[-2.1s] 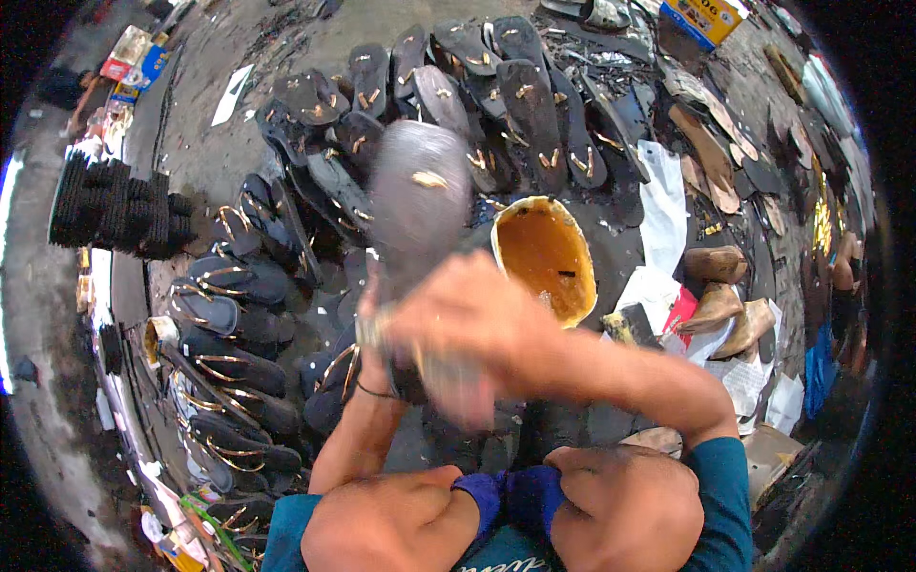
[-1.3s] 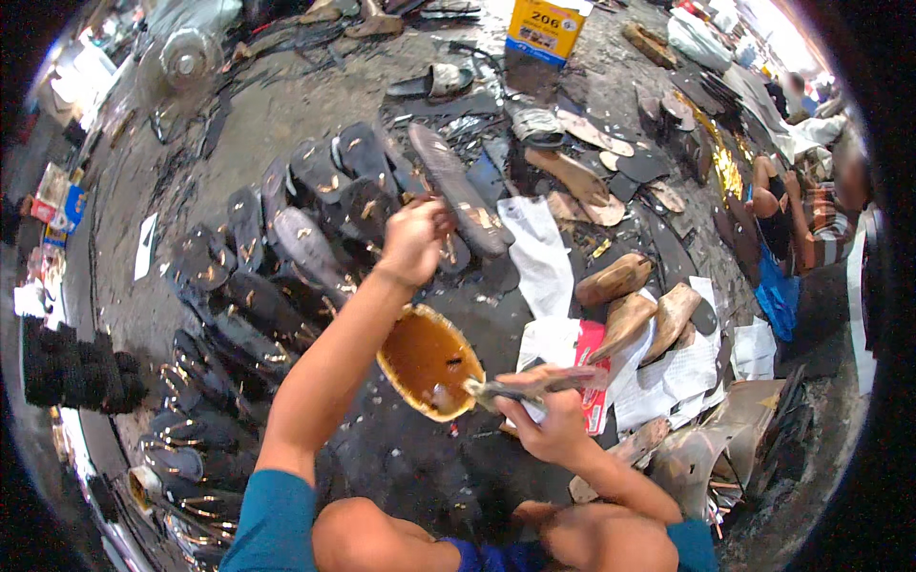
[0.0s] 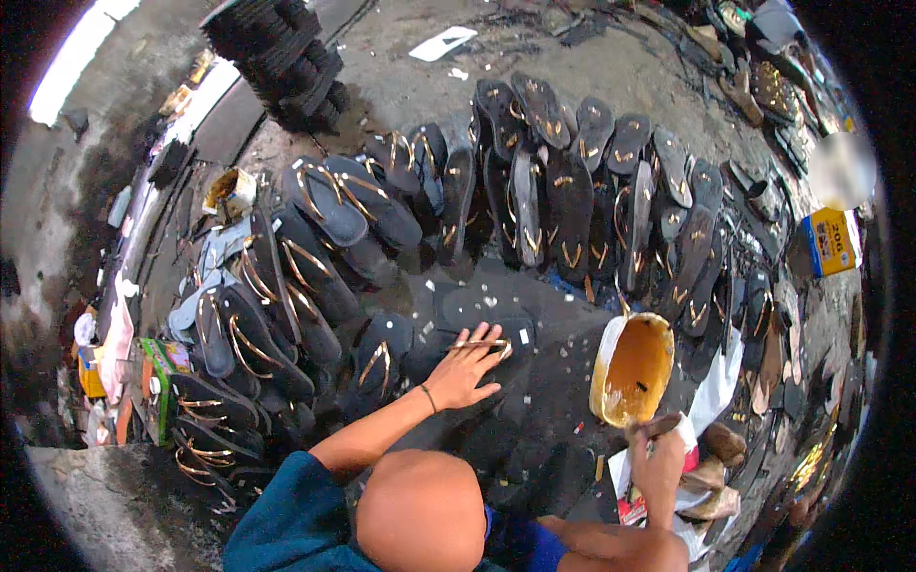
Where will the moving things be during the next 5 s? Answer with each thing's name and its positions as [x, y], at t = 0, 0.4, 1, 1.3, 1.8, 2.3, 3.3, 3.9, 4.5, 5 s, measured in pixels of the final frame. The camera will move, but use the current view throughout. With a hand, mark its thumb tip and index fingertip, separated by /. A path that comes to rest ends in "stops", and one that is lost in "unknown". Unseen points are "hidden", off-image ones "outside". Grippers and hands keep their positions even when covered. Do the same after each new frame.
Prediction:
wooden-handled glue brush: [653, 428] [620, 344] [559, 404] [667, 295] [649, 357] [683, 402] [535, 464] [658, 406] [669, 494] [692, 442]
black flip-flop with gold straps: [479, 340] [529, 370] [562, 374] [544, 367] [453, 381] [497, 336] [557, 306] [671, 236] [718, 212] [737, 230]
left hand: [496, 384]/[506, 345] [524, 303]/[548, 313] [506, 311]/[555, 320] [505, 314]/[544, 308] [424, 344]/[456, 348] [461, 325]/[494, 333] [522, 287]/[554, 298] [632, 213]/[651, 226] [713, 218]/[709, 220] [756, 338]/[764, 337]
right hand: [642, 434]/[657, 425] [598, 360]/[601, 339] [563, 398]/[568, 375] [641, 314]/[644, 303] [639, 363]/[645, 354] [640, 413]/[635, 397] [540, 439]/[539, 416] [629, 412]/[637, 401] [660, 485]/[662, 480] [682, 440]/[684, 432]

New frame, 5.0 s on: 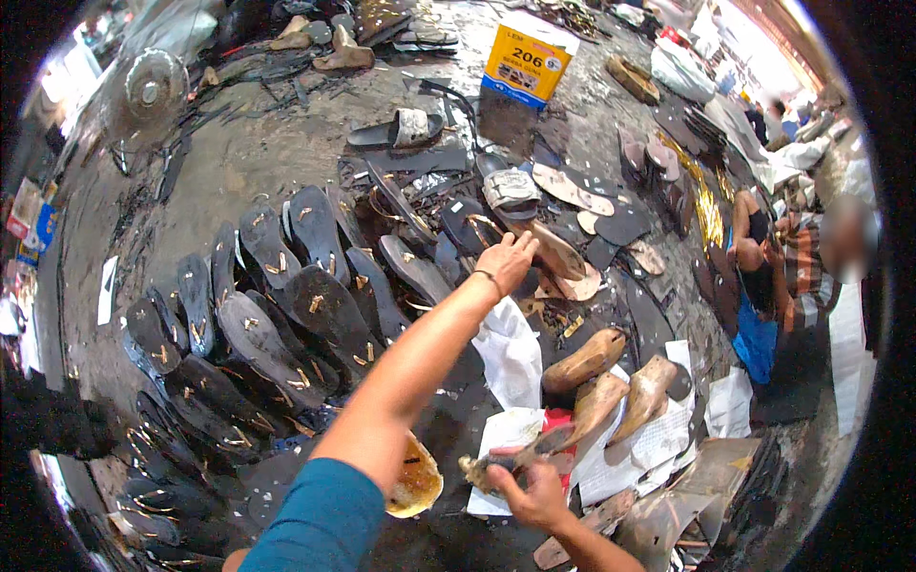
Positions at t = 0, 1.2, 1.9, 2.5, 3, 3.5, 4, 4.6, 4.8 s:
wooden-handled glue brush: [515, 456] [510, 479] [391, 443] [389, 445] [380, 452] [370, 451] [380, 449] [394, 414] [402, 429]
black flip-flop with gold straps: [479, 233] [483, 258] hidden hidden hidden hidden hidden hidden hidden
black flip-flop with gold straps: hidden hidden hidden outside [290, 561] stops
black flip-flop with gold straps: hidden hidden hidden hidden hidden hidden hidden outside [273, 559]
black flip-flop with gold straps: hidden hidden hidden hidden hidden hidden hidden outside [237, 568]
left hand: [519, 261]/[529, 247] [492, 292]/[489, 293] [249, 535]/[235, 524] outside [320, 558]/[280, 551] unknown
right hand: [496, 471]/[497, 455] [484, 494]/[486, 480] [377, 458]/[376, 441] [371, 462]/[376, 437] [368, 465]/[370, 439] [358, 466]/[369, 438] [362, 466]/[374, 439] [382, 435]/[382, 410] [389, 447]/[386, 421]

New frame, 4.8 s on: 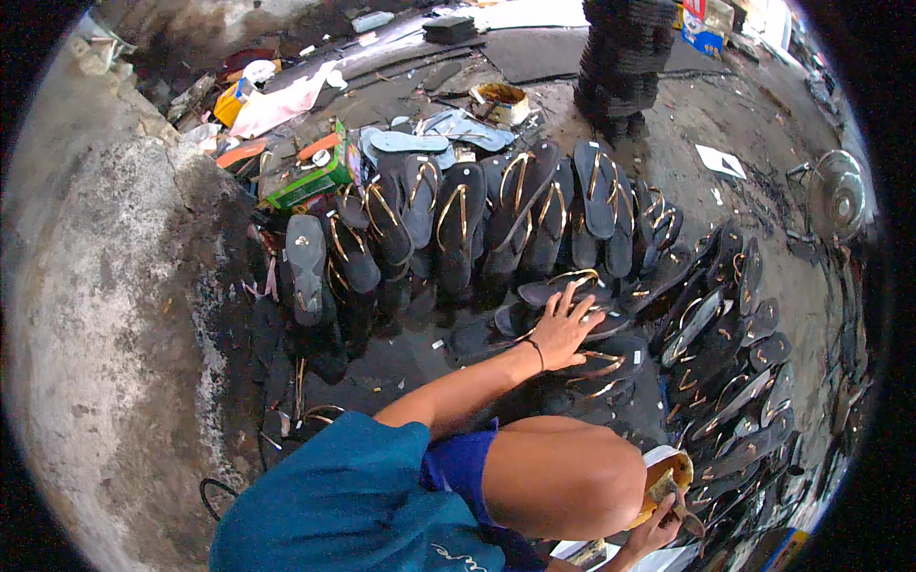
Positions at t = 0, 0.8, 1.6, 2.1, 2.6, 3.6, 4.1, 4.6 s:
wooden-handled glue brush: [677, 506] [677, 502] [676, 510] [651, 551] [646, 537] [622, 531] [729, 453] [724, 470]
black flip-flop with gold straps: [598, 396] [598, 396] [598, 396] [598, 396] [621, 438] [638, 445] [638, 436] [641, 428]
black flip-flop with gold straps: [594, 357] [642, 404] stops
black flip-flop with gold straps: [565, 290] [608, 361] stops
black flip-flop with gold straps: [305, 267] [326, 227] [564, 264] [589, 294] stops
left hand: [577, 354]/[593, 310] [354, 197]/[323, 193] [543, 298]/[546, 292] [585, 431]/[609, 406] [573, 440]/[571, 417] [619, 447]/[638, 430] [642, 392]/[648, 412] [652, 386]/[657, 408]
right hand: [672, 497]/[679, 491] [673, 494]/[678, 489] [667, 498]/[675, 492] [649, 533]/[655, 531] [644, 522]/[650, 521] [609, 531]/[615, 530] [710, 453]/[718, 445] [719, 456]/[720, 451]

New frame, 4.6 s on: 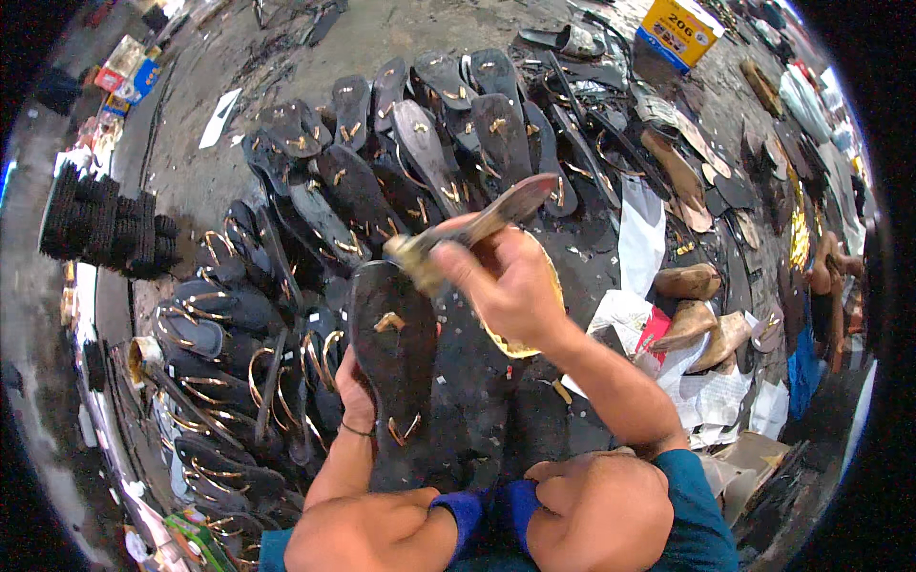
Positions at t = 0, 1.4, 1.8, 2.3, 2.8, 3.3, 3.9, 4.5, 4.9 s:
wooden-handled glue brush: [472, 229] [396, 353] [416, 485] [401, 352] [515, 340] [557, 287] [572, 334] [403, 304] [452, 265]
black flip-flop with gold straps: [394, 365] [348, 309] [318, 299] [389, 292] [329, 120] [324, 111] stops
black flip-flop with gold straps: [372, 353] [372, 353] [372, 353] [372, 353] [372, 353] [372, 353] [361, 356] [382, 351] [381, 373]
left hand: [351, 338]/[394, 309] [326, 311]/[364, 301] [315, 299]/[358, 284] [366, 308]/[392, 294] [322, 129]/[328, 124] [294, 209]/[288, 202] [383, 379]/[358, 364] [329, 303]/[363, 284] [326, 326]/[371, 299]
right hand: [443, 248]/[441, 240] [396, 367]/[367, 344] [423, 444]/[383, 429] [414, 408]/[371, 377] [496, 363]/[494, 343] [545, 299]/[546, 285] [563, 351]/[574, 339] [408, 329]/[386, 305] [430, 297]/[422, 281]

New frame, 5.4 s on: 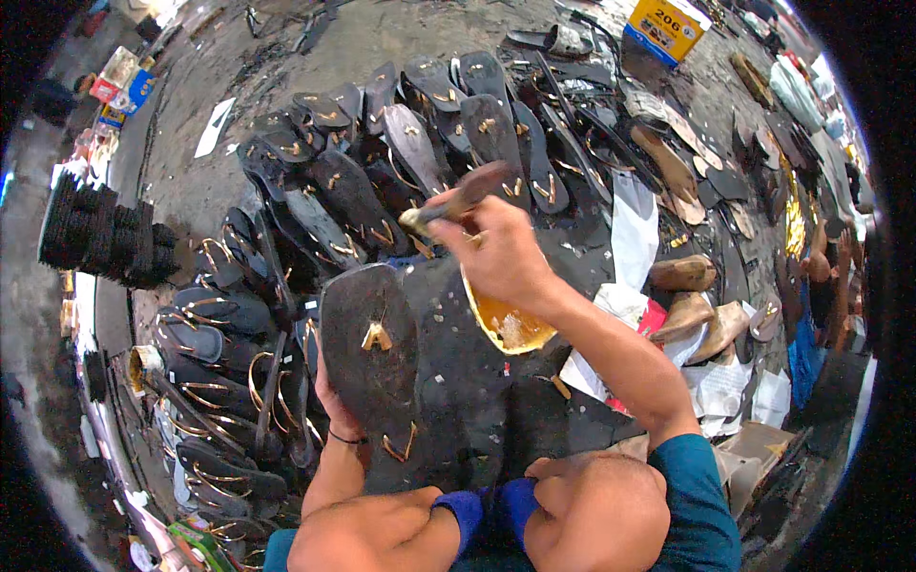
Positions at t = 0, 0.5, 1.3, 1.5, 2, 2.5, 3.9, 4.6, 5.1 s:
wooden-handled glue brush: [458, 200] [506, 278] [421, 415] [427, 367] [429, 434] [495, 349] [411, 348] [446, 227] [506, 275]
black flip-flop with gold straps: [372, 365] [369, 416] [329, 313] [327, 300] [379, 290] [372, 110] [359, 100] stops
black flip-flop with gold straps: hidden hidden hidden hidden hidden hidden [400, 365] [383, 374] [363, 406]
left hand: [310, 338]/[351, 303] [323, 399]/[352, 390] [311, 320]/[341, 303] [293, 311]/[328, 305] [341, 314]/[371, 293] [348, 124]/[364, 116] [358, 336]/[384, 319] [334, 355]/[366, 332] [322, 398]/[349, 384]
right hand: [429, 239]/[425, 214] [505, 285]/[505, 271] [414, 389]/[380, 371] [409, 386]/[380, 358] [414, 424]/[376, 404] [475, 371]/[471, 351] [408, 349]/[380, 332] [426, 255]/[427, 238] [494, 287]/[496, 277]

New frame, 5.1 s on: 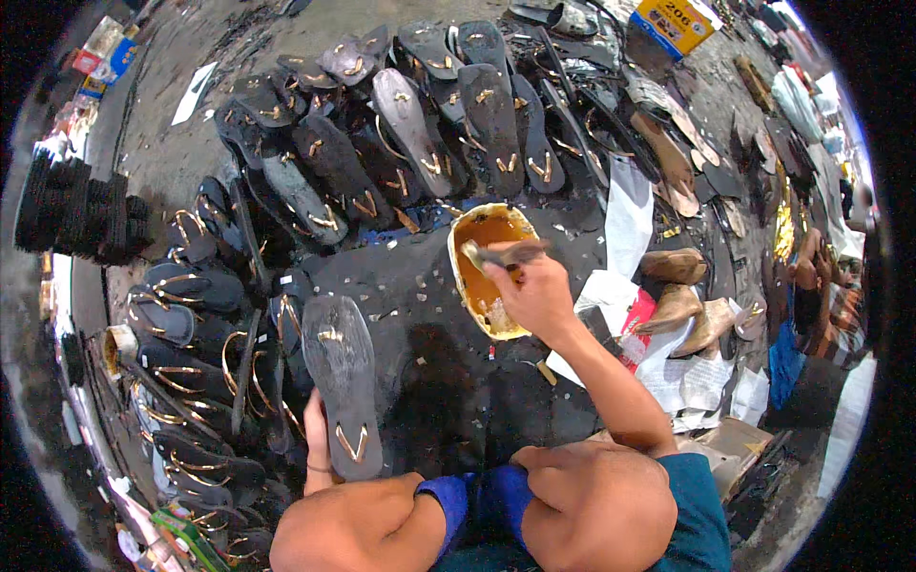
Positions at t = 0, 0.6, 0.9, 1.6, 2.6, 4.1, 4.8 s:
wooden-handled glue brush: [504, 255] [442, 303] [413, 429] [422, 408] [558, 311] [408, 286] [440, 187]
black flip-flop with gold straps: [291, 329] [291, 329] [291, 329] [291, 329] [291, 329] [382, 345] [385, 357]
black flip-flop with gold straps: [343, 386] [358, 281] [310, 276] [365, 272] [439, 44] [409, 52] [409, 52]
left hand: [300, 377]/[329, 362] [331, 278]/[369, 263] [287, 282]/[333, 286] [334, 276]/[376, 263] [413, 51]/[438, 50] [340, 302]/[377, 290] [336, 326]/[379, 303]
right hand: [490, 267]/[492, 256] [419, 348]/[410, 314] [410, 424]/[370, 408] [405, 402]/[367, 372] [522, 333]/[525, 312] [393, 307]/[380, 284] [412, 221]/[415, 206]

